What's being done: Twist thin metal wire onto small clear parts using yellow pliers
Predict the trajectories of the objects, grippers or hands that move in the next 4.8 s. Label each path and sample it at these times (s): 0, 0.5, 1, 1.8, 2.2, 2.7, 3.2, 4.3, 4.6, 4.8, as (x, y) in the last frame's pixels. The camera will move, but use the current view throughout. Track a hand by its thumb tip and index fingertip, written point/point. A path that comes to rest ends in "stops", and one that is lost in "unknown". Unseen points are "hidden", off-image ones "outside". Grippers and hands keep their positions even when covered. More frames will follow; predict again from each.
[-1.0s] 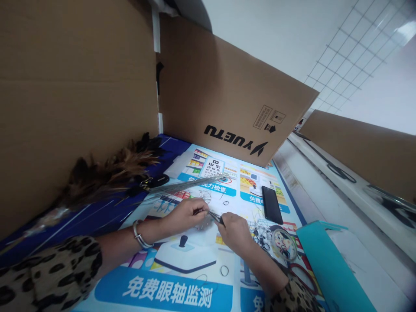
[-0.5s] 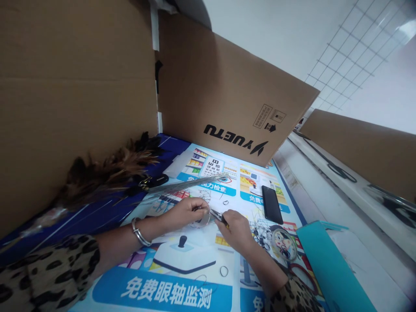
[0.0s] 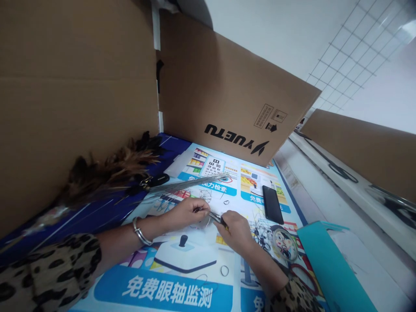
yellow-handled pliers: (220, 220) (219, 221) (219, 222) (225, 215) (232, 211) (224, 217) (222, 216) stops
right hand: (218, 223)/(224, 225) (216, 225)/(223, 227) (217, 225)/(223, 228) (221, 219)/(226, 226) (228, 213)/(223, 208) (219, 219)/(224, 204) (218, 219)/(222, 217) (216, 219)/(222, 221) stops

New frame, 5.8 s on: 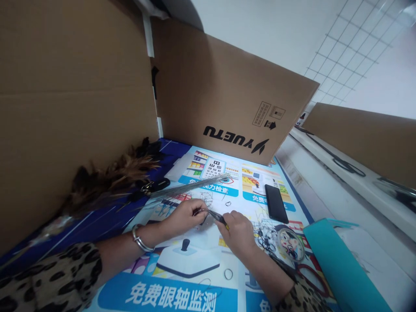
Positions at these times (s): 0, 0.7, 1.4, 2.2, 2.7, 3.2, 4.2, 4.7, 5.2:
left hand: (204, 213)/(204, 217) (204, 213)/(204, 217) (206, 212)/(204, 217) (209, 213)/(207, 217) (206, 212)/(204, 215) (206, 214)/(204, 218) (210, 219)/(207, 221) (206, 214)/(207, 218) (203, 215)/(205, 221)

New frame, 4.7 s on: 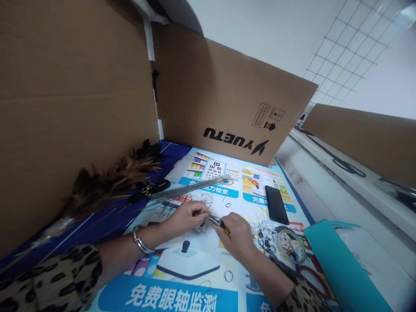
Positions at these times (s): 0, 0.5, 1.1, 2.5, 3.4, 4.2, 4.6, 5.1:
yellow-handled pliers: (221, 224) (220, 223) (220, 223) (227, 215) (229, 213) (221, 246) (221, 272) (217, 253)
thin wire ring with small clear parts: (203, 224) (204, 223) (204, 223) (207, 217) (206, 213) (203, 204) stops
left hand: (206, 216)/(207, 220) (203, 217)/(205, 222) (204, 216)/(204, 223) (210, 213)/(211, 199) (208, 209)/(207, 212) (201, 199)/(200, 201) (202, 202)/(201, 204) (203, 203)/(202, 204)
right hand: (218, 226)/(223, 226) (218, 226)/(224, 226) (217, 225)/(224, 226) (224, 218)/(228, 224) (227, 217)/(223, 214) (219, 257)/(226, 240) (225, 281)/(230, 269) (229, 249)/(229, 254)

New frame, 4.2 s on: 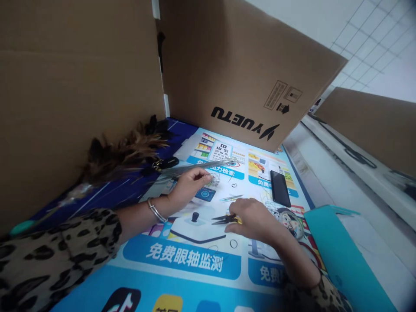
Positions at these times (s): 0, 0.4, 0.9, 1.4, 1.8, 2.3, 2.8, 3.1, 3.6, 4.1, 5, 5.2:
yellow-handled pliers: (229, 219) (229, 240) (225, 225) (236, 203) (239, 197) (230, 199) (233, 198) (234, 195) (230, 202) (232, 199) (237, 193) (237, 194)
thin wire ring with small clear parts: (213, 181) (214, 183) (214, 181) (214, 181) (214, 182) (214, 181) (214, 183) (217, 193) (217, 202) (218, 204) (217, 195) (217, 194)
left hand: (211, 177)/(210, 178) (212, 179)/(211, 181) (213, 180)/(211, 182) (213, 178)/(211, 180) (213, 178)/(211, 181) (213, 177)/(212, 180) (214, 178)/(212, 181) (219, 190)/(217, 192) (220, 196)/(218, 199) (220, 198)/(218, 201) (217, 188)/(214, 190) (216, 187)/(214, 189)
right hand: (227, 228)/(233, 215) (232, 248)/(236, 238) (236, 223)/(236, 227) (236, 205)/(241, 203) (236, 200)/(243, 195) (231, 204)/(238, 200) (233, 201)/(240, 201) (232, 198)/(236, 207) (229, 207)/(235, 215) (229, 203)/(236, 208) (234, 196)/(240, 201) (235, 196)/(240, 200)

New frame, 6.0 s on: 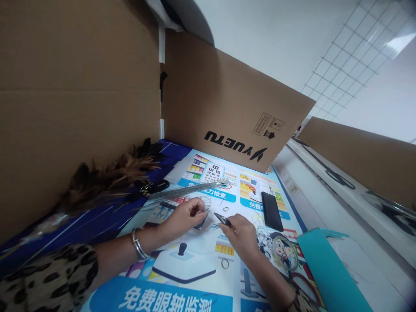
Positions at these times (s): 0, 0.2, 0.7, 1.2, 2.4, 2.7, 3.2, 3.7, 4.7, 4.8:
left hand: (205, 213)/(202, 214) (206, 214)/(204, 212) (206, 215)/(211, 209) (206, 216)/(207, 216) (207, 221)/(207, 219) (207, 221)/(206, 219) (208, 222)/(205, 220) (209, 222)/(205, 220) stops

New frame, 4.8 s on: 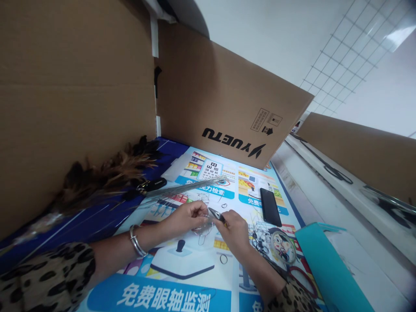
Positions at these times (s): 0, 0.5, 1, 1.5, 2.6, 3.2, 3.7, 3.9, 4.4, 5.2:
thin wire ring with small clear parts: (204, 224) (202, 227) (202, 232) (204, 226) stops
left hand: (209, 219)/(205, 217) (207, 219)/(204, 221) (207, 226)/(204, 226) (206, 221)/(205, 216) (206, 221)/(204, 217) (207, 222)/(206, 220) (207, 223)/(205, 223) (206, 220)/(206, 222) (206, 220)/(204, 223) (205, 216)/(206, 219)
right hand: (216, 220)/(223, 223) (216, 224)/(224, 227) (215, 230)/(222, 231) (217, 224)/(224, 227) (216, 224)/(224, 228) (215, 225)/(222, 229) (215, 223)/(222, 228) (216, 222)/(223, 228) (215, 222)/(222, 227) (217, 225)/(221, 222)

